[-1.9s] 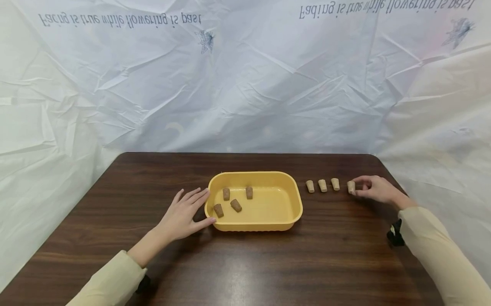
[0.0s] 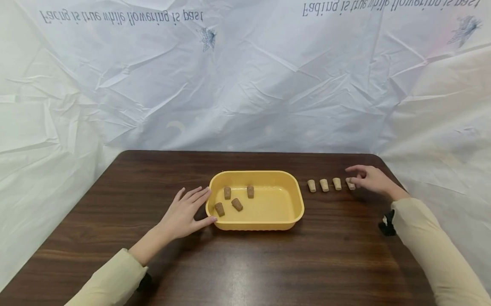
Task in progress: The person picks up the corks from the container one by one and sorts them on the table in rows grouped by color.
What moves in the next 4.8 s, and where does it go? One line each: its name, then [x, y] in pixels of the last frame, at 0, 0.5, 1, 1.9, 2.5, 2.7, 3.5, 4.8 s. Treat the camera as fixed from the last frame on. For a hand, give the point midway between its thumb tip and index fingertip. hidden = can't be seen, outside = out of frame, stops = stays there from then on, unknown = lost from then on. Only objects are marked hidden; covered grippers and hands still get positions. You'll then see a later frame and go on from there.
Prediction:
dark brown cork: [250, 191] [250, 191] [250, 191] [250, 191] [250, 191] [250, 191] [250, 191] [251, 171]
right hand: [351, 176] [322, 169] [291, 170] [254, 167] [249, 176] [248, 177] [249, 193] [251, 174]

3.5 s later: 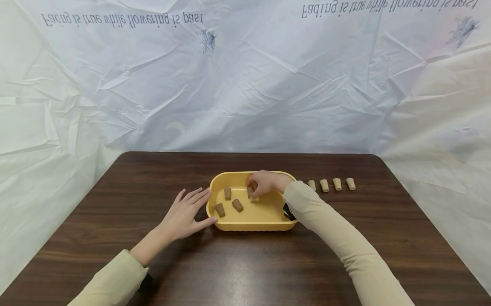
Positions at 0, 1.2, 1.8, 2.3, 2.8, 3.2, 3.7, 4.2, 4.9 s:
dark brown cork: [250, 192] [252, 172] [269, 175] [286, 175] [300, 177] [310, 183] [316, 194] [316, 202] [317, 203]
right hand: [249, 194] [251, 175] [268, 177] [286, 178] [301, 180] [310, 185] [318, 196] [318, 204] [318, 206]

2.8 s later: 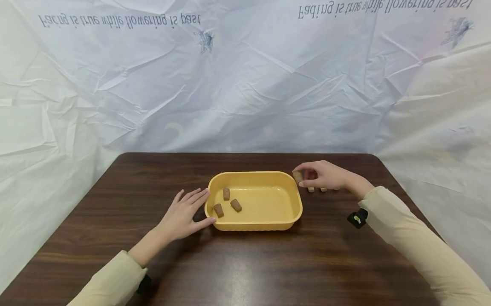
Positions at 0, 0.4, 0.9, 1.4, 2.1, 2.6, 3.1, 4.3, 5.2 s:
dark brown cork: [298, 177] [307, 182] [313, 194] [314, 202] stops
right hand: [299, 180] [308, 185] [316, 196] [316, 203] [316, 205] [318, 198] [306, 176] [247, 181] [236, 201]

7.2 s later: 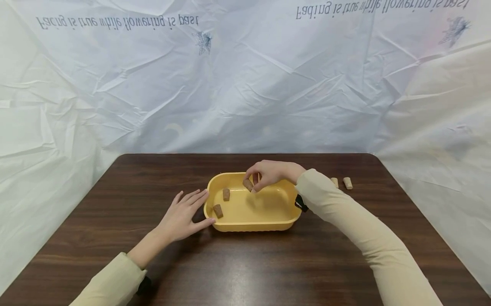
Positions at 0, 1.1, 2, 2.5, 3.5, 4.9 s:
dark brown cork: [249, 184] [282, 179] [313, 187] [323, 196] [328, 202] [327, 202]
right hand: [249, 188] [283, 181] [315, 190] [326, 198] [330, 204] [313, 174]

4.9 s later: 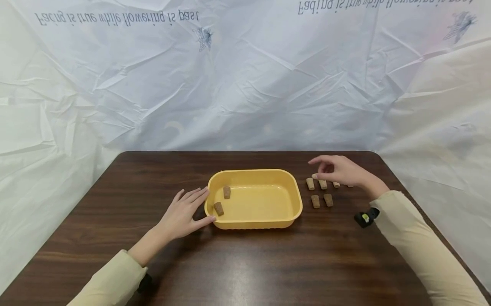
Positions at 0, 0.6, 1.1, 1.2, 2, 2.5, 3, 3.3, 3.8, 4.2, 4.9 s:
dark brown cork: [226, 192] [226, 192] [226, 192] [226, 192] [226, 192] [226, 192] [227, 192] [227, 191] [227, 191] [230, 188] [250, 173]
right hand: [315, 172] [282, 160] [256, 165] [252, 168] [231, 183] [228, 190] [227, 193] [227, 194] [229, 193] [231, 190] [252, 175]

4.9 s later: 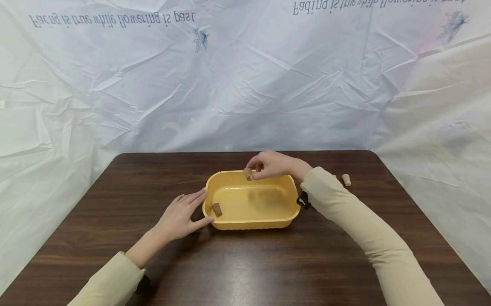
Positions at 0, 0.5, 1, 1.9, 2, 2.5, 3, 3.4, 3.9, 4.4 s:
dark brown cork: [248, 173] [270, 171] [283, 177] [321, 185] [326, 188] [334, 196] [342, 199] stops
right hand: [250, 175] [272, 172] [288, 178] [327, 186] [331, 188] [341, 196] [351, 200] [349, 199] [346, 200] [346, 196]

